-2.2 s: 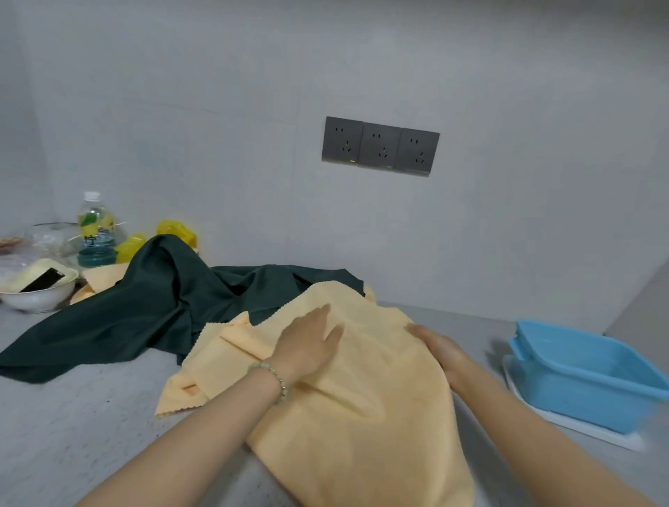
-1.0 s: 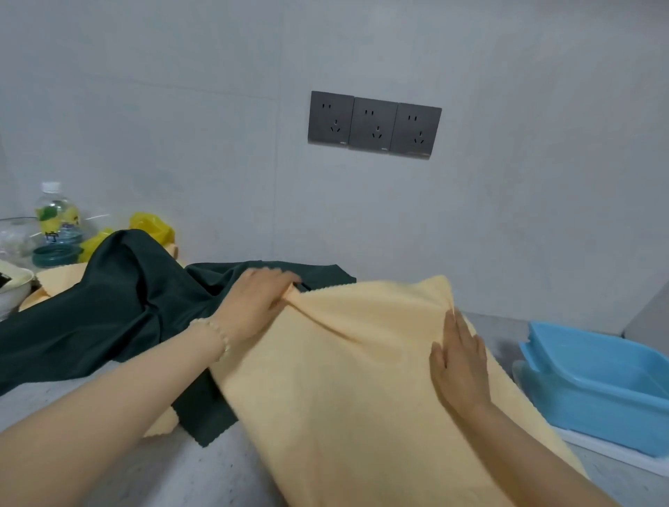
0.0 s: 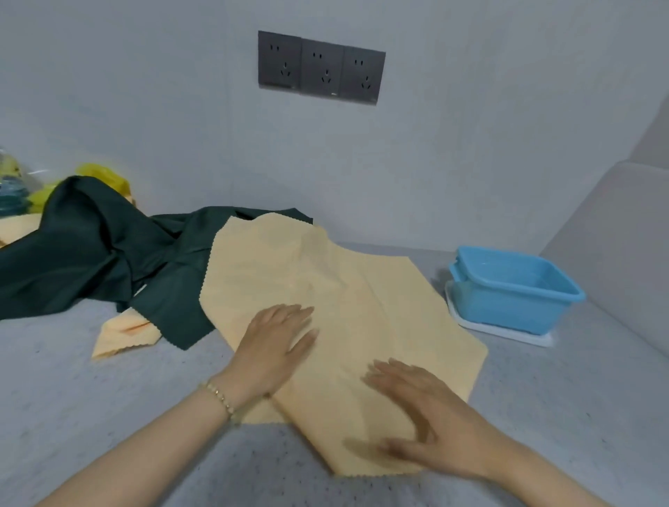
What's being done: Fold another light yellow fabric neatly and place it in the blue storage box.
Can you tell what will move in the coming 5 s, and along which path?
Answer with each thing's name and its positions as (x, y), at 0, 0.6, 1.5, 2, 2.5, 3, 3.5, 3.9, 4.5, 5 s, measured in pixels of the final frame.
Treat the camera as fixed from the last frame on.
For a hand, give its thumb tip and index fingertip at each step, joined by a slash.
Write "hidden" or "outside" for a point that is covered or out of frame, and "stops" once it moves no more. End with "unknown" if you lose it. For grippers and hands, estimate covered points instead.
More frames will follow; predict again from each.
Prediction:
light yellow fabric: (340, 329) (327, 337) (319, 353) (332, 410) (326, 359) (325, 354) (329, 355) (322, 347) (324, 356) (320, 354)
left hand: (314, 327)/(313, 300) (233, 380)/(233, 340) (293, 450)/(314, 402) (245, 467)/(195, 477) (271, 353)/(261, 352) (270, 339)/(265, 341) (300, 343)/(304, 318) (314, 374)/(307, 341) (265, 367)/(253, 333) (244, 352)/(228, 324)
right hand: (376, 445)/(362, 371) (420, 430)/(374, 390) (408, 423)/(386, 409) (448, 480)/(493, 478) (392, 350)/(396, 353) (394, 344)/(398, 349) (372, 339)/(368, 335) (325, 373)/(321, 343) (429, 380)/(437, 352) (440, 370)/(448, 350)

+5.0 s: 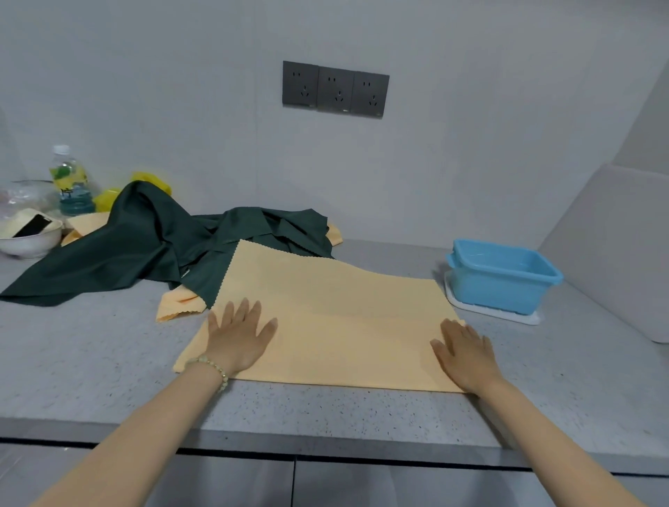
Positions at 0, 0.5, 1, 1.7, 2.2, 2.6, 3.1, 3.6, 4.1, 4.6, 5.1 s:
light yellow fabric: (334, 324) (338, 325) (337, 323) (335, 323) (336, 325) (338, 327) (337, 324) (339, 336) (346, 351) (349, 356) (344, 358)
left hand: (274, 318)/(259, 299) (332, 330)/(324, 308) (331, 332)/(325, 309) (316, 346)/(313, 320) (268, 330)/(261, 306) (305, 288)/(296, 263) (288, 258)/(290, 248) (277, 260)/(271, 273) (244, 368)/(265, 350) (255, 373)/(264, 357) (318, 312)/(322, 306)
right hand: (435, 338)/(444, 325) (403, 316)/(406, 320) (397, 315)/(395, 317) (341, 351)/(343, 326) (425, 354)/(428, 331) (387, 303)/(387, 278) (398, 284)/(392, 272) (439, 304)/(421, 293) (483, 389)/(451, 357) (502, 409)/(466, 386) (358, 316)/(349, 303)

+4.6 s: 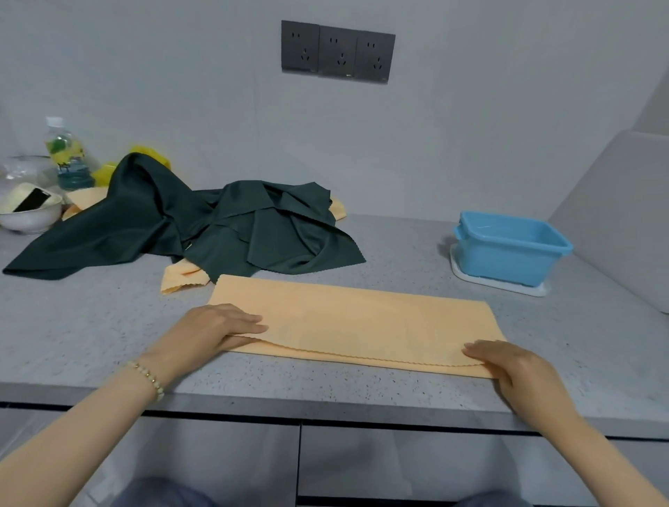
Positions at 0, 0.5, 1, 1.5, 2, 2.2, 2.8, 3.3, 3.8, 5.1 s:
light yellow fabric: (353, 326) (348, 329) (347, 334) (355, 335) (360, 331) (348, 325) (365, 312) (396, 307) (395, 307) (398, 286)
left hand: (259, 342)/(268, 327) (322, 283)/(325, 278) (325, 306)/(320, 283) (287, 304)/(279, 280) (344, 318)/(352, 300) (338, 319)/(347, 300) (349, 282)/(348, 286) (363, 294)/(363, 273) (359, 299)/(362, 279) (354, 295)/(361, 309)
right hand: (506, 377)/(470, 355) (361, 287)/(353, 275) (349, 313)/(352, 291) (417, 318)/(419, 299) (414, 317)/(414, 298) (373, 344)/(360, 335) (407, 278)/(402, 285) (440, 284)/(445, 298) (430, 304)/(438, 316) (437, 310)/(423, 310)

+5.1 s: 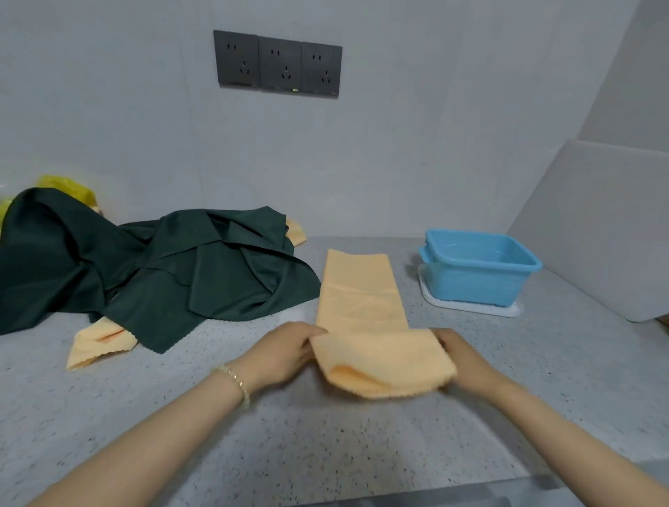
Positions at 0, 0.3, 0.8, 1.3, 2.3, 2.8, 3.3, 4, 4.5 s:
light yellow fabric: (366, 329) (359, 308) (361, 305) (360, 308) (361, 337) (359, 328) (360, 366) (351, 320) (348, 323)
left hand: (316, 343)/(325, 361) (319, 311)/(310, 340) (326, 322)/(323, 337) (320, 308)/(310, 307) (358, 422)/(335, 329) (338, 384)/(348, 331) (311, 370)/(341, 344) (310, 320)/(307, 336) (308, 325)/(305, 340)
right hand: (412, 354)/(396, 356) (402, 318)/(423, 336) (408, 319)/(411, 334) (410, 312)/(415, 312) (392, 413)/(397, 341) (395, 367)/(379, 332) (407, 403)/(380, 372) (388, 311)/(397, 329) (386, 313)/(397, 329)

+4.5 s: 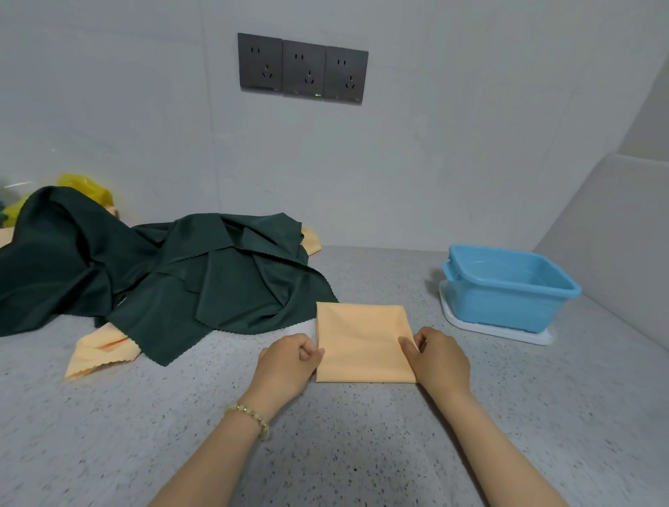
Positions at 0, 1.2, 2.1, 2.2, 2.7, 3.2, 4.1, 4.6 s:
light yellow fabric: (364, 343) (363, 350) (368, 382) (368, 382) (365, 361) (360, 347) (349, 349) (367, 351)
left hand: (321, 344)/(317, 361) (351, 331)/(340, 303) (357, 416)/(353, 370) (347, 434)/(341, 370) (319, 373)/(327, 367) (321, 353)/(311, 369) (338, 339)/(336, 313) (336, 343)/(333, 316)
right hand: (405, 334)/(416, 352) (371, 332)/(387, 308) (407, 423)/(393, 379) (410, 444)/(398, 382) (410, 385)/(402, 370) (405, 354)/(414, 367) (347, 338)/(342, 318) (396, 340)/(389, 317)

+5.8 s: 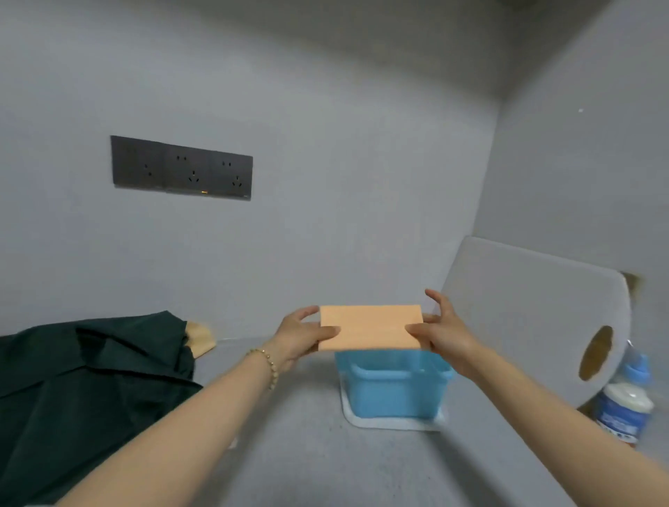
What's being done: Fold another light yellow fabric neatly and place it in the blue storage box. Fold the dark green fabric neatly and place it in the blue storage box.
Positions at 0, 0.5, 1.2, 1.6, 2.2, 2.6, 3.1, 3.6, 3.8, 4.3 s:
light yellow fabric: (371, 327) (395, 360) stops
dark green fabric: (104, 397) (104, 397) (104, 397) (104, 397) (96, 397) (107, 406) (164, 452) (162, 492) (156, 499) (139, 457)
left hand: (339, 332)/(321, 311) (363, 353)/(377, 337) (335, 331)/(329, 310) (138, 398)/(121, 357) (49, 418)/(30, 372) (31, 391)/(17, 351) (148, 449)/(144, 417) outside/(185, 499) (82, 455)/(92, 412) (29, 445)/(4, 410)
right hand: (406, 329)/(419, 294) (424, 356)/(412, 358) (382, 333)/(375, 328) (219, 387)/(213, 371) (117, 361)/(118, 345) (159, 338)/(143, 351) (275, 468)/(290, 482) (182, 447)/(188, 409) (158, 443)/(173, 401) (170, 401)/(197, 350)

